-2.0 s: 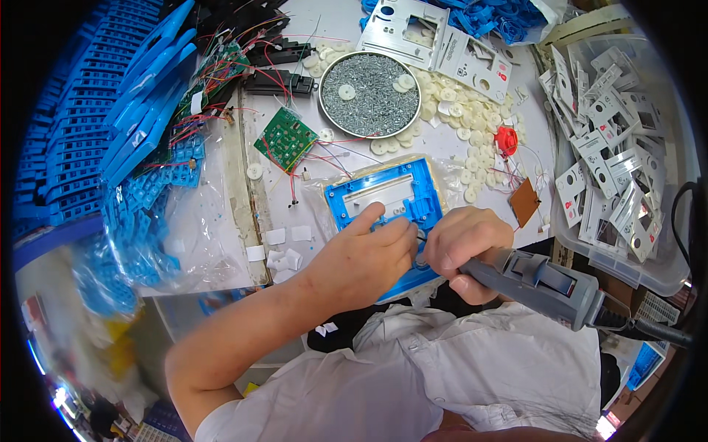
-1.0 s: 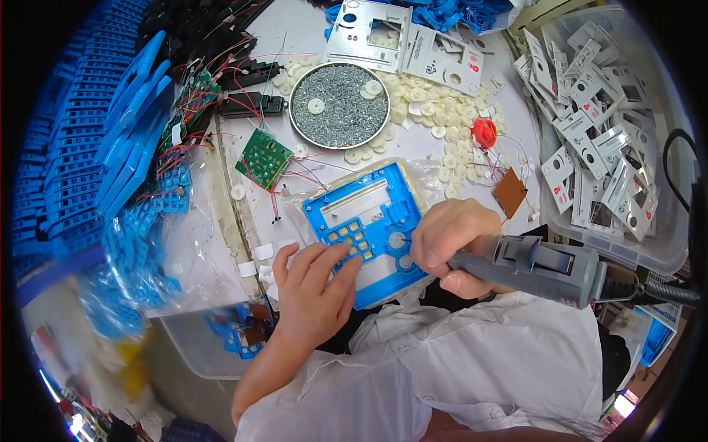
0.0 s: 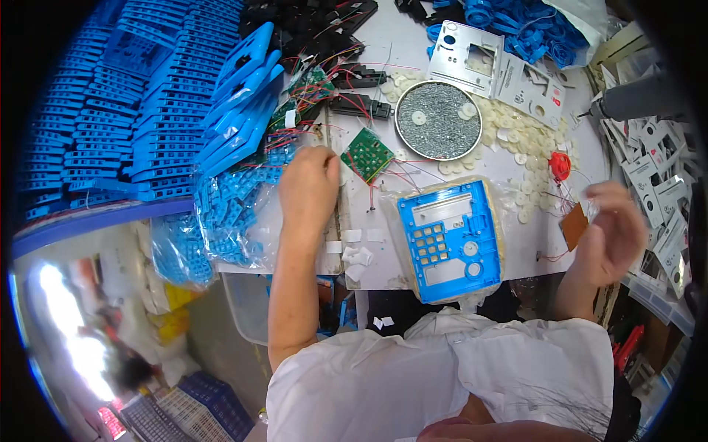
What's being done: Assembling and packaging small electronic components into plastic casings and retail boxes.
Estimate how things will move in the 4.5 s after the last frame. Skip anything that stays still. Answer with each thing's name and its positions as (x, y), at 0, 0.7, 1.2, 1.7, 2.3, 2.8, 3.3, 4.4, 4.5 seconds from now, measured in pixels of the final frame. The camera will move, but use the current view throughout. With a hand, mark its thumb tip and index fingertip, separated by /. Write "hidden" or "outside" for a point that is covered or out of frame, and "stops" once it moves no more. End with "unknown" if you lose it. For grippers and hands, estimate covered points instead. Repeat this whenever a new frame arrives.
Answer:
clear plastic bag: (254, 215) (257, 224) (260, 207) (259, 211) (247, 219) (257, 210) (218, 178) (203, 193) (205, 194)
bunch of blue keypads: (232, 199) (232, 199) (230, 190) (241, 197) (252, 212) (261, 202) (234, 173) (274, 172) (279, 172)
left hand: (331, 158)/(327, 160) (263, 218)/(243, 202) (268, 172)/(249, 147) (284, 182)/(270, 147) (334, 229)/(324, 190) (216, 221)/(222, 220) (168, 149)/(167, 174) (261, 204)/(233, 181) (281, 208)/(255, 183)
right hand: (607, 223)/(635, 209) (526, 238)/(521, 233) (398, 267)/(381, 254) (302, 159)/(272, 119) (298, 146)/(269, 126) (333, 218)/(310, 197) (276, 191)/(254, 115) (335, 165)/(309, 154) (334, 166)/(309, 152)

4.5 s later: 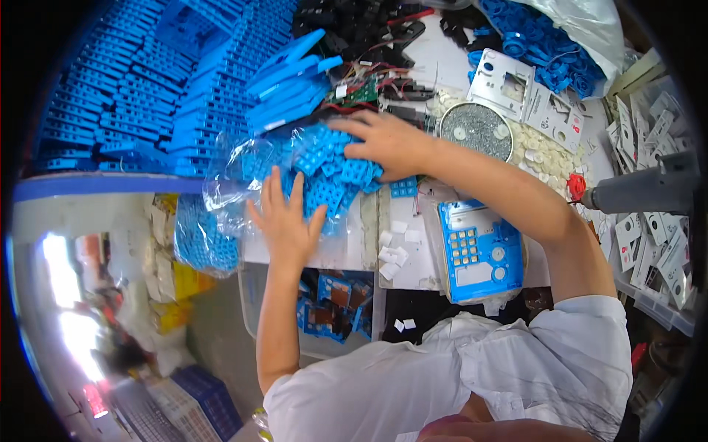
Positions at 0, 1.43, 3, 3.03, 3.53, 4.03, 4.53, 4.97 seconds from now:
clear plastic bag: (246, 182) (261, 189) stops
bunch of blue keypads: (321, 171) (334, 164) stops
single blue keypad: hidden (438, 250) (460, 249) (459, 250) (454, 254) (461, 251) (472, 249) (472, 249)
green and brown wired circuit board: (408, 163) (408, 163) (408, 163) (408, 163) (408, 163) (416, 168) (378, 154) (392, 186)
left hand: (319, 206)/(295, 179) (424, 254)/(427, 244) (442, 285)/(452, 273) (441, 284)/(452, 274) (412, 195)/(414, 185) (419, 161)/(411, 144) (381, 131)/(380, 130) (390, 179)/(391, 167)
right hand: (374, 171)/(353, 156) (473, 268)/(471, 244) (475, 259)/(472, 232) (475, 268)/(471, 238) (466, 317)/(453, 266) (476, 308)/(469, 271) (460, 227)/(461, 207) (439, 207)/(440, 188)

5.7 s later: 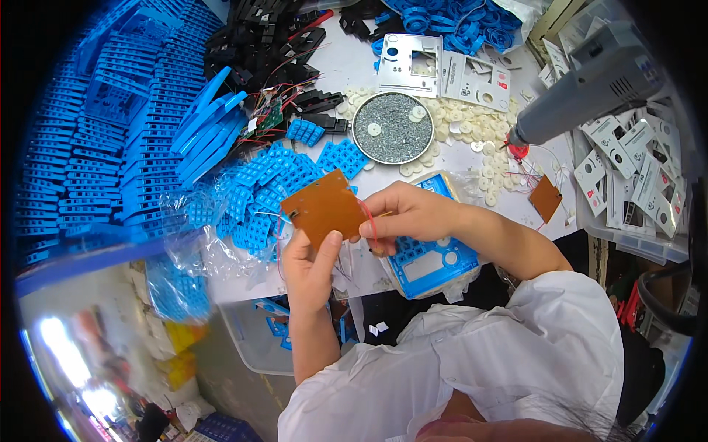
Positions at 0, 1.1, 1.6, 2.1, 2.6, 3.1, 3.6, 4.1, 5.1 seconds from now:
green and brown wired circuit board: (325, 210) (347, 228) (346, 205) (347, 215) (398, 234) (570, 301) (597, 361) (560, 302) (526, 278)
left hand: (329, 235)/(332, 216) (337, 247)/(346, 225) (284, 274)/(280, 269) (351, 247)/(353, 234) (373, 262)/(382, 255) (531, 319)/(542, 307) (575, 371)/(586, 374) (547, 340)/(562, 334) (521, 228)/(512, 216)
right hand: (362, 228)/(357, 240) (363, 195)/(347, 188) (363, 206)/(345, 205) (366, 218)/(347, 211) (419, 251)/(399, 242) (557, 313)/(545, 299) (583, 345)/(577, 342) (552, 307)/(541, 300) (527, 280)/(525, 281)

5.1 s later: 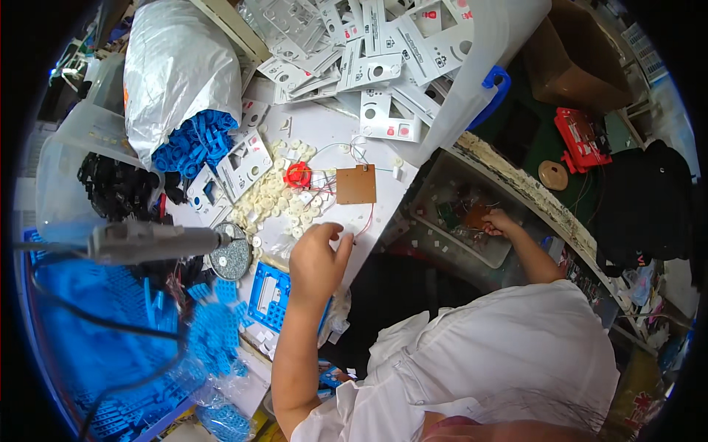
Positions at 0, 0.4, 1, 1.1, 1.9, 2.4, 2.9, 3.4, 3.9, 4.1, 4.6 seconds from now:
brown wired circuit board: (356, 185) (361, 180) (278, 255) (275, 277) (262, 383) (265, 365) (264, 360) (264, 357) (249, 355) stops
left hand: (347, 234)/(337, 230) (354, 191)/(336, 205) (262, 261)/(262, 255) (258, 283)/(257, 275) (277, 380)/(266, 362) (282, 360)/(256, 343) (283, 355)/(258, 338) (281, 353)/(259, 336) (257, 355)/(248, 338) (255, 356)/(250, 339) (254, 361)/(250, 341)
right hand: (481, 217)/(483, 218) (476, 226)/(478, 226) (473, 212)/(475, 206) (453, 219)/(452, 217) (292, 360)/(288, 358) (285, 339)/(277, 335) (286, 336)/(277, 332) (287, 335)/(276, 329) (290, 335)/(276, 329) (291, 333)/(282, 330) (282, 337)/(272, 331)

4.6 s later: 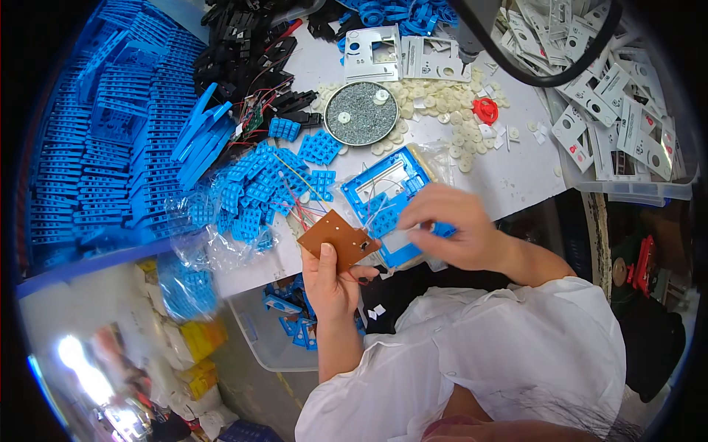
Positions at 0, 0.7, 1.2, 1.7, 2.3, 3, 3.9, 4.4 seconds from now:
brown wired circuit board: (337, 242) (357, 236) (370, 235) (390, 236) (395, 250) (391, 235) (384, 218) (384, 217)
left hand: (322, 245)/(326, 219) (344, 237)/(347, 214) (361, 233)/(364, 215) (381, 235)/(384, 217) (389, 254)/(392, 233) (389, 268)/(396, 243) (402, 280)/(410, 251) (392, 280)/(382, 246)
right hand: (410, 241)/(401, 226) (465, 235)/(460, 229) (451, 278)/(444, 276) (472, 276)/(466, 267) (432, 250)/(416, 224) (394, 231)/(383, 225) (385, 208)/(376, 199) (387, 209)/(375, 197)

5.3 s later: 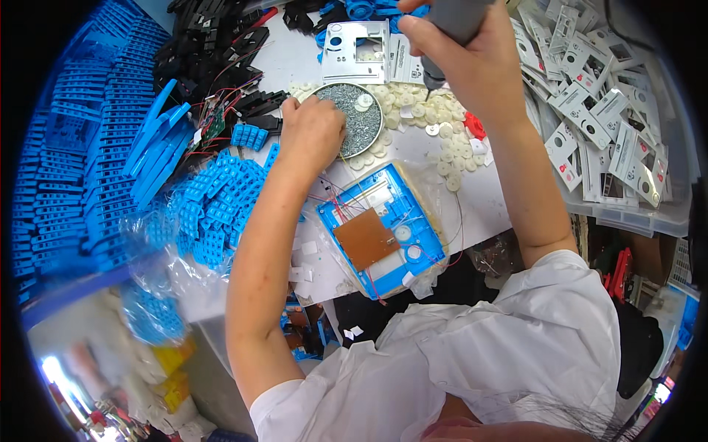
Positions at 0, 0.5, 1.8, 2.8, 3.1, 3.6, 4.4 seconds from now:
grey electric screwdriver: (454, 24) (477, 31) (546, 239) (449, 241) (441, 278) (495, 240) (463, 188)
left hand: (339, 127)/(333, 128) (320, 95)/(307, 102) (398, 274)/(392, 268) (364, 266)/(360, 261) (365, 263)/(361, 261) (387, 261)/(385, 257) (336, 114)/(329, 119)
right hand: (403, 27)/outside (416, 64)/(408, 11) (439, 313)/(426, 269) (369, 279)/(363, 255) (364, 285)/(373, 277) (416, 289)/(398, 250) (374, 233)/(374, 204)

